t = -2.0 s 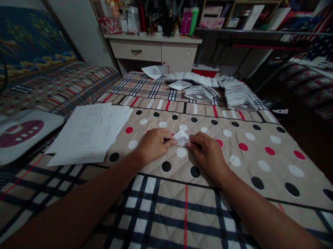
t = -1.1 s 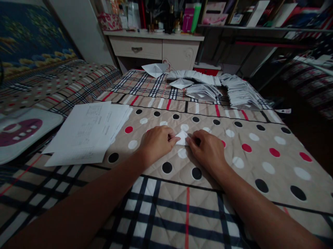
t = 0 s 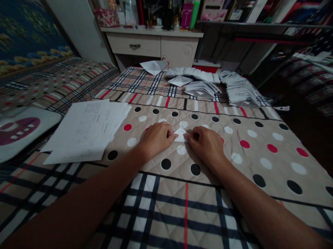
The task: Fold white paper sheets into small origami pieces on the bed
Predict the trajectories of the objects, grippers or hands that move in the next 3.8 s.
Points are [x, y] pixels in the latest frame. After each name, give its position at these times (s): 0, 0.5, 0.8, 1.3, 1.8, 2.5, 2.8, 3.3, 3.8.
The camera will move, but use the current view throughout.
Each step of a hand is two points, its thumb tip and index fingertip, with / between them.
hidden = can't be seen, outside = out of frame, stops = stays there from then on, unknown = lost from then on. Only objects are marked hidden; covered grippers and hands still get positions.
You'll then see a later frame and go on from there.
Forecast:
small folded white paper piece: [180, 135] [181, 135] [181, 135] [183, 132] [185, 129] [185, 131] [184, 130] [176, 145] [176, 140]
left hand: [175, 135]/[170, 139] [175, 137]/[169, 138] [173, 140]/[167, 137] [175, 139]/[170, 138] [175, 130]/[174, 140] [181, 136]/[181, 146] [176, 127]/[174, 141] [177, 131]/[172, 143] [163, 115]/[158, 132]
right hand: [188, 134]/[192, 139] [190, 136]/[193, 136] [193, 139]/[194, 136] [194, 137]/[196, 139] [194, 134]/[195, 136] [188, 135]/[188, 138] [190, 135]/[190, 142] [181, 147]/[187, 158] [185, 143]/[191, 154]

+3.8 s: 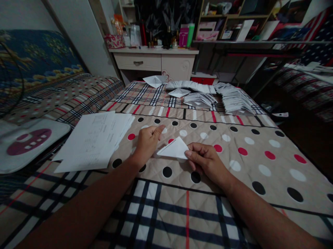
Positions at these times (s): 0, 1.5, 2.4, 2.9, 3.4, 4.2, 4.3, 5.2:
small folded white paper piece: [175, 149] [177, 144] [188, 151] [182, 143] [180, 146] [177, 154] [177, 154] [174, 150]
left hand: [164, 126]/[159, 141] [178, 146]/[185, 137] [189, 168]/[193, 153] [187, 151]/[177, 151] [182, 142]/[180, 142] [184, 148]/[181, 147] [183, 149]/[180, 149] [185, 141]/[174, 151]
right hand: [184, 151]/[190, 162] [181, 149]/[183, 160] [187, 147]/[188, 147] [186, 144]/[189, 157] [183, 147]/[188, 158] [183, 149]/[189, 162] [183, 148]/[189, 162] [177, 152]/[186, 166]

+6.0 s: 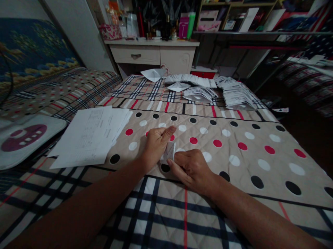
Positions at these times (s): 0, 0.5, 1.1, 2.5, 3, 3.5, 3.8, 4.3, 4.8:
small folded white paper piece: [169, 151] [173, 143] [181, 131] [179, 139] [182, 138] [183, 141] [182, 138] stops
left hand: [177, 126]/[164, 143] [163, 122]/[168, 142] [181, 132]/[177, 142] [177, 132]/[177, 130] [180, 138]/[182, 138] [181, 140]/[185, 138] [174, 134]/[177, 135] [167, 138]/[172, 138] [173, 142]/[171, 139]
right hand: [170, 161]/[183, 173] [176, 152]/[184, 168] [181, 139]/[180, 154] [187, 135]/[187, 148] [186, 138]/[183, 134] [186, 142]/[179, 137] [192, 136]/[183, 133] [199, 138]/[190, 139] [188, 143]/[192, 143]

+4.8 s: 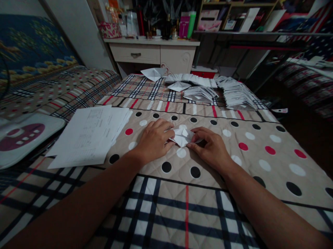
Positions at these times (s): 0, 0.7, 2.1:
left hand: [173, 142]/[172, 139] [178, 144]/[184, 140] [182, 144]/[183, 140]
right hand: [188, 144]/[193, 143] [187, 144]/[188, 144] [183, 143]/[185, 141]

